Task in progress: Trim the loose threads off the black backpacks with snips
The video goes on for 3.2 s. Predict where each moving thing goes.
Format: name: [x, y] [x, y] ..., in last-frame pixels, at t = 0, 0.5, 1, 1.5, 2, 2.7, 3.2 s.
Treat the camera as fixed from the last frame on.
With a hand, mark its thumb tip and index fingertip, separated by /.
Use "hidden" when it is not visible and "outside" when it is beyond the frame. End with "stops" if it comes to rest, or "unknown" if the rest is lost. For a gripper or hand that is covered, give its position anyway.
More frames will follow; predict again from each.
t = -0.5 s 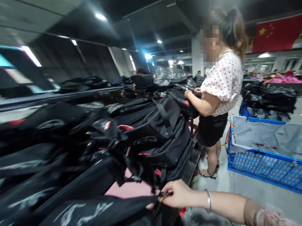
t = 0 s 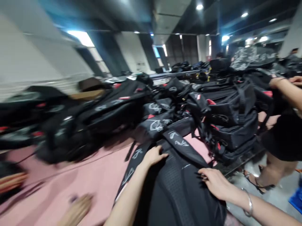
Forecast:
black backpack with white-patterned straps: [172, 185] [176, 209] outside outside outside outside outside
small metal thread snips: [203, 177] [185, 148] [150, 176] [177, 214] [182, 211] [169, 199] [153, 214]
left hand: [167, 155]/[164, 153] [155, 173]/[162, 166] [144, 217]/[150, 216] outside outside outside outside
right hand: [208, 181]/[198, 174] [184, 151]/[175, 150] [155, 171]/[140, 183] [171, 199]/[172, 199] [171, 202]/[173, 204] [156, 211]/[172, 197] [147, 210]/[160, 202]

